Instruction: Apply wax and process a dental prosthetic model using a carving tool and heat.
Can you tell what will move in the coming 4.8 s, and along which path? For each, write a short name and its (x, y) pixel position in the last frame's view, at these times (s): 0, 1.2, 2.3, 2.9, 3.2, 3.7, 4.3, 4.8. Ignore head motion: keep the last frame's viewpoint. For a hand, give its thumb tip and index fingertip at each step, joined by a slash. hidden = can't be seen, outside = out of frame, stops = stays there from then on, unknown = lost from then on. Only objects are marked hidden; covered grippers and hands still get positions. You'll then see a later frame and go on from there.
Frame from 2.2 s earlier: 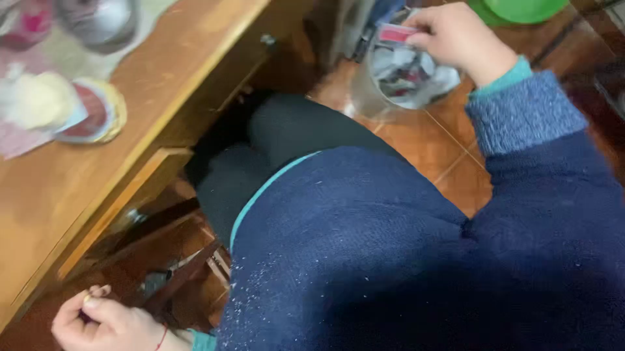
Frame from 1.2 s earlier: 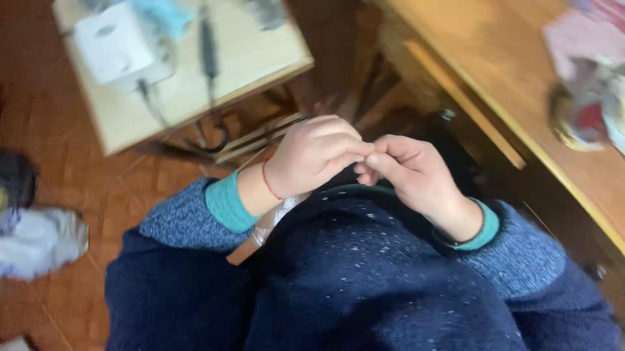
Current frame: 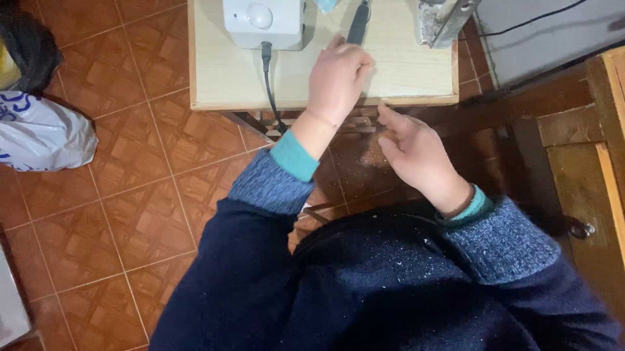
small ivory artificial tooth: hidden hidden (437, 122) (438, 130) (438, 128) (435, 130) (446, 135) (446, 138)
dark grey rotary handpiece with pink bit: (357, 26) (457, 115) (465, 137) (465, 139) (465, 137) (464, 140) stops
left hand: (368, 60)/(369, 60) (305, 52)/(302, 52) (438, 122)/(435, 112) (441, 132)/(441, 126) (437, 129)/(439, 123) (433, 126)/(430, 121) (444, 132)/(440, 129) (443, 138)/(439, 132)
right hand: (383, 141)/(382, 103) (446, 102)/(456, 78) (424, 139)/(442, 139) (427, 144)/(435, 143) (428, 142)/(430, 139) (422, 143)/(427, 143) (429, 144)/(450, 149) (429, 146)/(455, 150)

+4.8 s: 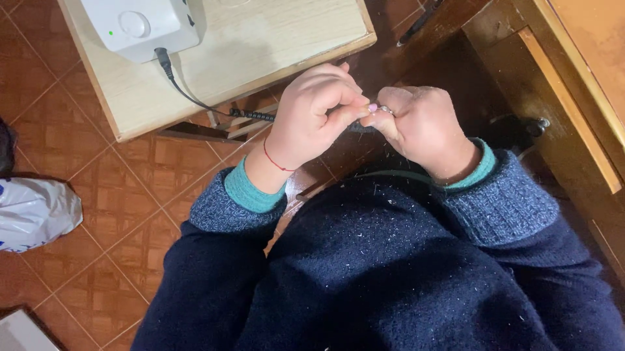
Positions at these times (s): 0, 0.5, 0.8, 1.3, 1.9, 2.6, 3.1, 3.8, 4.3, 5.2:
left hand: (366, 110)/(359, 104) (372, 109)/(361, 107) (372, 110)/(365, 107) (371, 112)/(365, 108) (369, 119)/(358, 112) (364, 121)/(358, 115) (366, 120)/(360, 114) (374, 124)/(362, 116) (370, 117)/(363, 114) (373, 122)/(364, 115)
right hand: (358, 120)/(388, 117) (362, 117)/(367, 121) (364, 117)/(373, 119) (360, 123)/(376, 121) (359, 128)/(380, 122) (358, 130)/(383, 121) (358, 129)/(382, 120) (361, 130)/(375, 128) (362, 123)/(375, 124) (363, 129)/(389, 123)

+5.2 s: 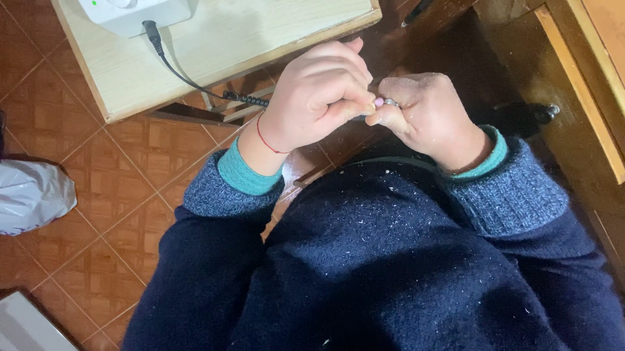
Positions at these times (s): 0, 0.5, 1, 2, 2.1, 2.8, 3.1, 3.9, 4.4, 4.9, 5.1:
small ivory artificial tooth: (373, 105) (371, 108) (375, 106) (374, 95) (373, 90) hidden hidden hidden hidden hidden hidden
dark grey rotary handpiece with pink bit: (391, 102) (391, 106) (393, 105) (413, 101) (426, 94) (411, 104) (412, 97) (405, 107) (389, 90) (304, 46) (224, 5)
left hand: (373, 109)/(364, 101) (373, 114)/(363, 103) (378, 113)/(366, 105) (373, 99)/(362, 94) (371, 94)/(360, 89) (363, 97)/(372, 86) (360, 90)/(374, 79) (198, 29)/(202, 27) (204, 42)/(208, 42) (334, 141)/(338, 138) (267, 53)/(262, 46)
right hand: (363, 117)/(391, 110) (361, 122)/(390, 111) (363, 121)/(384, 116) (372, 106)/(389, 112) (389, 94)/(386, 96) (374, 92)/(369, 94) (376, 88)/(372, 86) (366, 98)/(372, 81) (351, 76)/(377, 53) (309, 72)/outside (369, 60)/(379, 40)

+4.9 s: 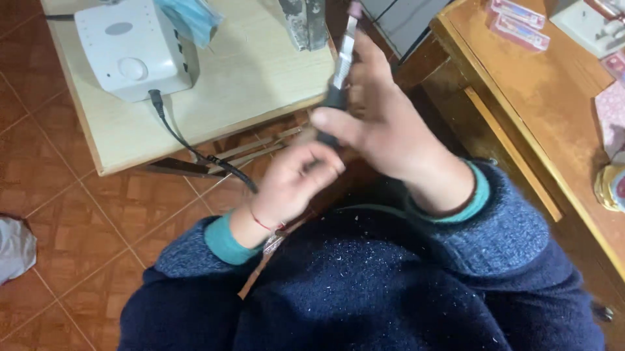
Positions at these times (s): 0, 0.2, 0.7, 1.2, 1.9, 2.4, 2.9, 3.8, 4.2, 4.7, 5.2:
dark grey rotary handpiece with pink bit: (336, 93) (249, 54) (288, 22) (360, 30) stops
dental model on white hinged articulator: (613, 185) (613, 185) (613, 185) (613, 185) (613, 185) (591, 171) (613, 185) (550, 227) (527, 223) (519, 224) (520, 224)
left hand: (333, 171)/(337, 168) (271, 93)/(267, 88) (285, 65)/(285, 65) (574, 84)/(560, 81) outside (603, 191)/outside outside outside (611, 247)/outside (607, 248)/outside (617, 246)/outside
right hand: (320, 112)/(343, 46) (359, 103)/(367, 88) (475, 173)/(485, 150) outside outside outside outside outside outside outside outside

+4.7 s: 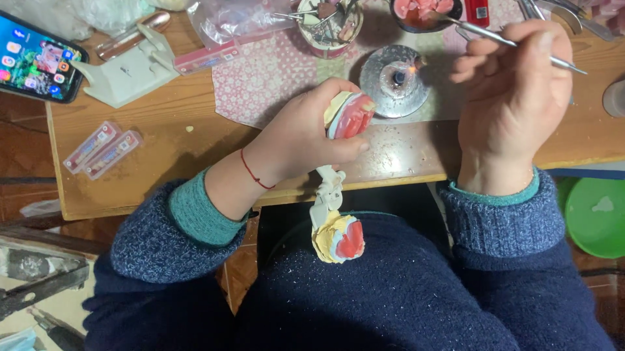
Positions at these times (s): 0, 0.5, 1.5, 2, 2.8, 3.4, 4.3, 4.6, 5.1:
dental model on white hinged articulator: (334, 177) (328, 181) (332, 184) (329, 182) (329, 181) (328, 179) (339, 180) (332, 174) (264, 166)
metal wax carving tool: (510, 43) (417, 138) (502, 57) (440, 118) (427, 140) (433, 141) (569, 69) (493, 63) (463, 77)
left hand: (362, 148)/(358, 95) (355, 150)/(359, 102) (360, 152)/(360, 104) (358, 150)/(356, 102) (359, 150)/(356, 97) (355, 149)/(353, 99) (362, 148)/(360, 99) (348, 141)/(340, 91) (264, 133)/(260, 93)
right hand: (543, 43)/(505, 53) (448, 132)/(427, 134) (539, 61)/(501, 63) (479, 109)/(445, 113) (438, 132)/(421, 128) (446, 131)/(427, 127) (567, 59)/(546, 59) (483, 107)/(486, 88) (412, 119)/(406, 114)

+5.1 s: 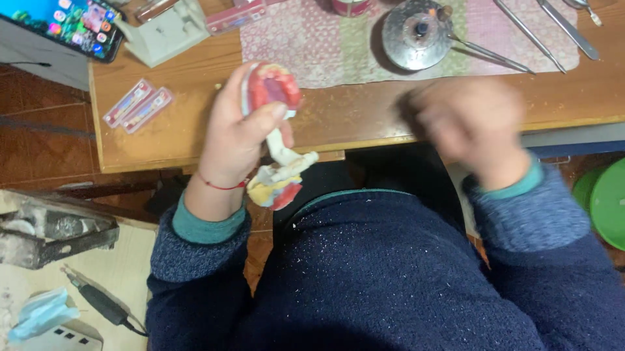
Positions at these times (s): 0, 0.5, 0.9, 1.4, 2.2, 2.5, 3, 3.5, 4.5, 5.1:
small ivory artificial tooth: (218, 87) (218, 87) (218, 87) (218, 87) hidden hidden hidden (421, 104) (301, 56) (294, 61)
dental model on white hinged articulator: (277, 141) (221, 155) (237, 149) (207, 148) (192, 164) (193, 164) (246, 139) (310, 110) (299, 104) (304, 117)
left hand: (280, 107)/(278, 68) (212, 124)/(211, 95) (230, 120)/(227, 91) (199, 115)/(191, 89) (186, 131)/(176, 99) (188, 133)/(179, 101) (257, 109)/(249, 71) (339, 65)/(338, 19) (316, 96)/(343, 43) (331, 107)/(350, 53)
right hand: (430, 103)/(424, 97) (321, 150)/(318, 92) (456, 131)/(508, 76) (621, 115)/(619, 111) (247, 98)/(247, 83) (257, 94)/(263, 86) (346, 94)/(350, 88) (435, 100)/(437, 88) (342, 89)/(337, 88) (335, 92)/(340, 93)

